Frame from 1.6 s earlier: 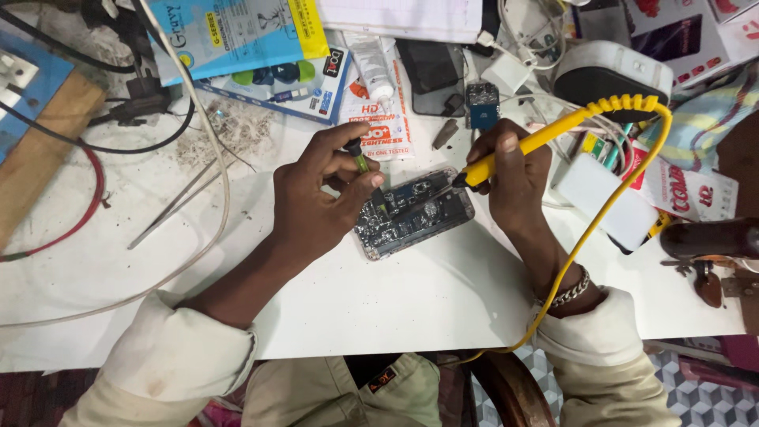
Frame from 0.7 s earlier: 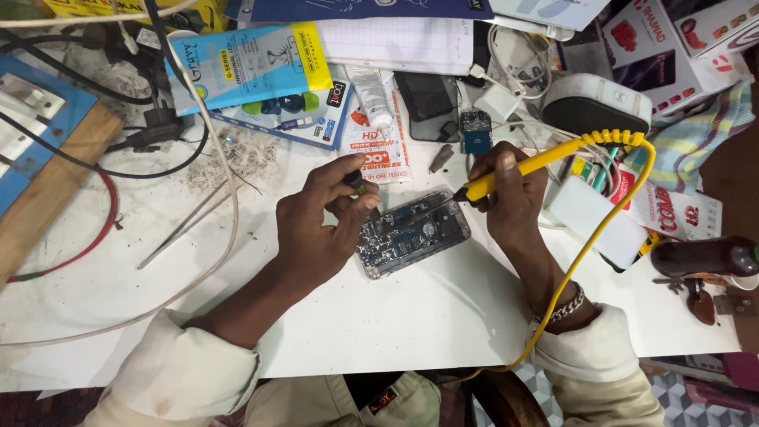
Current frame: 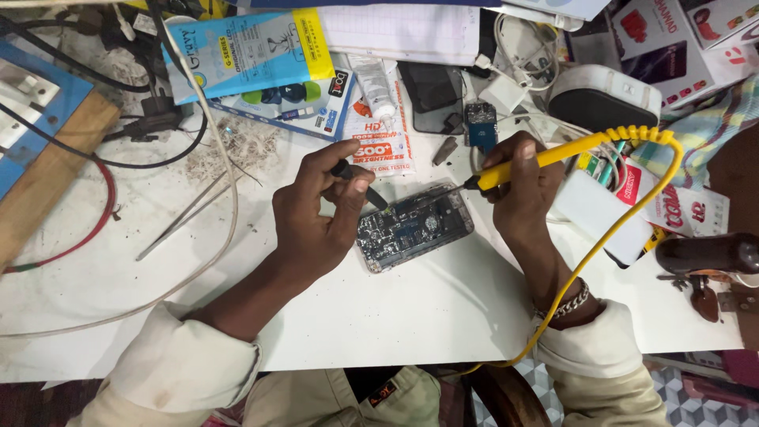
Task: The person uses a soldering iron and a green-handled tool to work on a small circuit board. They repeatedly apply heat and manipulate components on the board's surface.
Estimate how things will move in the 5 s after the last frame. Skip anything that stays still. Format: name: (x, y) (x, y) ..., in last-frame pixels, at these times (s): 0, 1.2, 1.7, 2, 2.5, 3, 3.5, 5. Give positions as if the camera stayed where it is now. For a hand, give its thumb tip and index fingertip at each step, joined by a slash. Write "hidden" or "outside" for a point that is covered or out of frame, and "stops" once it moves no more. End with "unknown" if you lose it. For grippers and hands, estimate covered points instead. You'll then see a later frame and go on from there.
green and black screwdriver: (362, 187) (358, 185) (357, 186) (357, 186) (359, 186) (364, 189) (334, 168) (333, 179)
left hand: (363, 179)/(350, 144) (361, 174)/(353, 146) (363, 175)/(353, 146) (362, 175)/(352, 146) (362, 175)/(352, 146) (364, 182)/(352, 156) (337, 170)/(328, 162) (325, 166)/(328, 156)

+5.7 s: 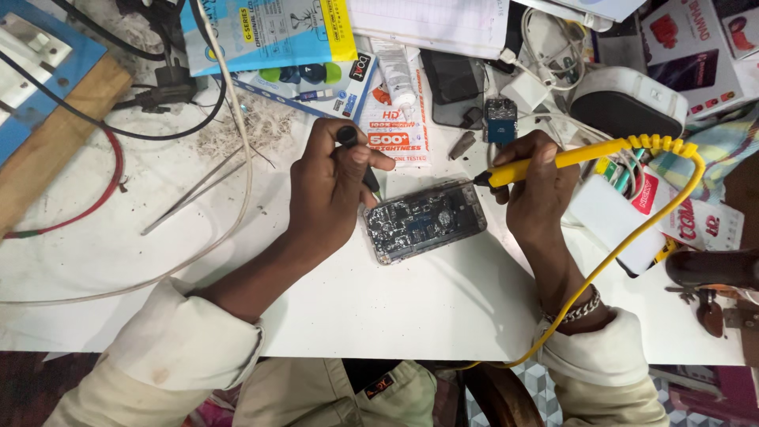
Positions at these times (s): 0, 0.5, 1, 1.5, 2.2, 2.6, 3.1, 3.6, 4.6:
yellow soldering iron: (541, 165) (546, 165) (546, 169) (535, 180) (525, 179) (548, 166) (584, 170) (598, 169) (576, 171)
left hand: (363, 143)/(360, 140) (364, 141)/(363, 135) (371, 144)/(367, 137) (376, 145)/(367, 135) (382, 148)/(378, 140) (376, 143)/(369, 132) (373, 140)/(364, 123) (374, 143)/(365, 126) (367, 139)/(364, 123)
right hand: (554, 146)/(511, 157) (562, 145)/(516, 159) (568, 153)/(515, 166) (554, 172)/(499, 186) (542, 165)/(491, 185) (571, 150)/(510, 176) (621, 144)/(560, 168) (619, 140)/(571, 170) (590, 140)/(543, 171)

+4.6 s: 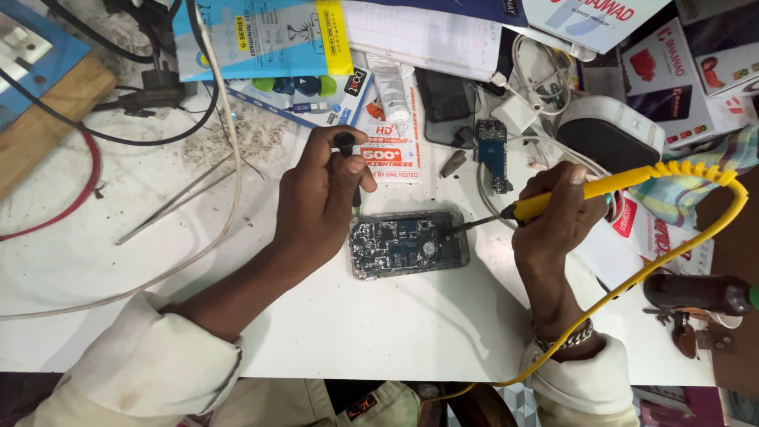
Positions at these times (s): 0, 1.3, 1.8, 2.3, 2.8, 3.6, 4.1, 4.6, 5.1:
yellow soldering iron: (569, 196) (565, 202) (566, 201) (565, 201) (563, 204) (557, 210) (566, 208) (562, 211) (568, 214)
green and black screwdriver: (352, 178) (343, 173) (341, 169) (346, 172) (345, 180) (341, 181) (345, 182) (358, 222) (348, 208)
left hand: (362, 156)/(359, 139) (350, 144)/(354, 141) (348, 146)/(349, 142) (354, 146)/(354, 139) (352, 146)/(355, 147) (347, 156)/(349, 144) (343, 153)/(348, 143) (394, 217)/(391, 219) (385, 201)/(385, 187)
right hand: (585, 167)/(536, 193) (586, 173)/(534, 208) (585, 175)/(547, 203) (589, 173)/(540, 207) (582, 175)/(539, 207) (564, 186)/(522, 213) (570, 184)/(526, 209) (567, 189)/(527, 211) (595, 192)/(536, 203)

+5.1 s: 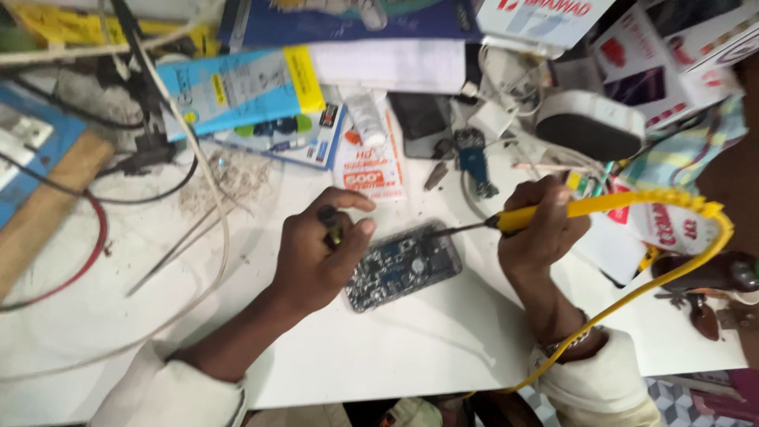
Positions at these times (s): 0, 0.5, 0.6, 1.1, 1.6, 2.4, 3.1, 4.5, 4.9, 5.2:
yellow soldering iron: (550, 212) (542, 210) (540, 210) (531, 210) (537, 212) (533, 214) (533, 216) (538, 222) stops
green and black screwdriver: (334, 231) (370, 257) (366, 270) hidden hidden hidden (376, 259) (379, 262) stops
left hand: (368, 221)/(368, 207) (388, 245)/(381, 240) (390, 277)/(375, 248) (394, 299)/(378, 253) (404, 298)/(388, 242) (397, 297)/(387, 245) (392, 294)/(372, 250) (398, 290)/(386, 235) (406, 297)/(387, 236) (402, 292)/(380, 243)
right hand: (570, 188)/(521, 204) (565, 188)/(519, 211) (564, 188)/(519, 211) (543, 185)/(504, 214) (554, 186)/(511, 208) (549, 190)/(512, 213) (543, 190)/(513, 216) (550, 196)/(511, 216) (539, 193)/(510, 217) (543, 194)/(516, 222)

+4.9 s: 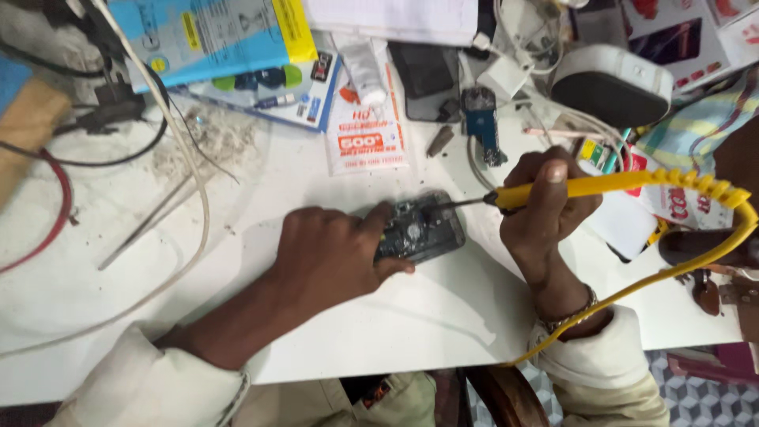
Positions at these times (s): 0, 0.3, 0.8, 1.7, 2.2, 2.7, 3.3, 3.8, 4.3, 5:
yellow soldering iron: (550, 191) (552, 195) (554, 196) (561, 193) (568, 180) (568, 135) (558, 157) (568, 151) (568, 157) (553, 162)
green and black screwdriver: (381, 238) (380, 235) (380, 237) (380, 237) (351, 233) (337, 199) (336, 169) (330, 155) (331, 159) (345, 181)
left hand: (404, 273)/(386, 207) (401, 268)/(378, 215) (403, 268)/(375, 224) (403, 268)/(377, 222) (374, 222)/(362, 208) (317, 199)/(359, 162) (292, 138)/(346, 112) (322, 147)/(347, 107) (328, 152)/(353, 132) (348, 165)/(373, 157)
right hand: (561, 163)/(522, 189) (567, 165)/(528, 194) (566, 164)/(526, 194) (584, 160)/(535, 190) (612, 150)/(552, 175) (621, 102)/(545, 142) (634, 110)/(548, 164) (651, 118)/(567, 152) (604, 136)/(549, 153) (615, 131)/(548, 174)

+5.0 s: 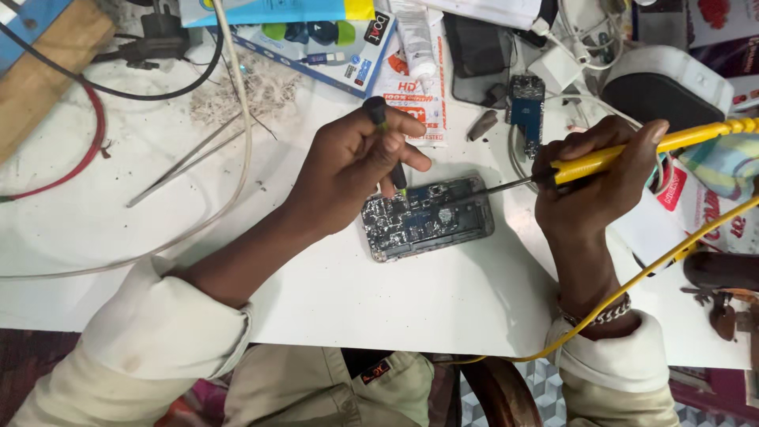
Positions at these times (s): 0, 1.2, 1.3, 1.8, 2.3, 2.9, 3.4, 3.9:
yellow soldering iron: (599, 160) (605, 155) (607, 155) (585, 166) (585, 168) (589, 171) (591, 176) (595, 182)
green and black screwdriver: (389, 152) (388, 142) (385, 141) (384, 153) (391, 157) (375, 162) (377, 135) (376, 123)
left hand: (398, 134)/(418, 132) (386, 122)/(408, 127) (390, 124)/(407, 129) (407, 141)/(413, 144) (413, 154)/(414, 155) (403, 160)/(408, 137) (391, 147)/(402, 108) (392, 118)/(391, 110)
right hand: (674, 134)/(590, 173) (685, 122)/(600, 166) (683, 123)/(601, 163) (642, 144)/(570, 161) (631, 154)/(566, 162) (635, 151)/(567, 163) (624, 162)/(586, 145) (620, 164)/(582, 163)

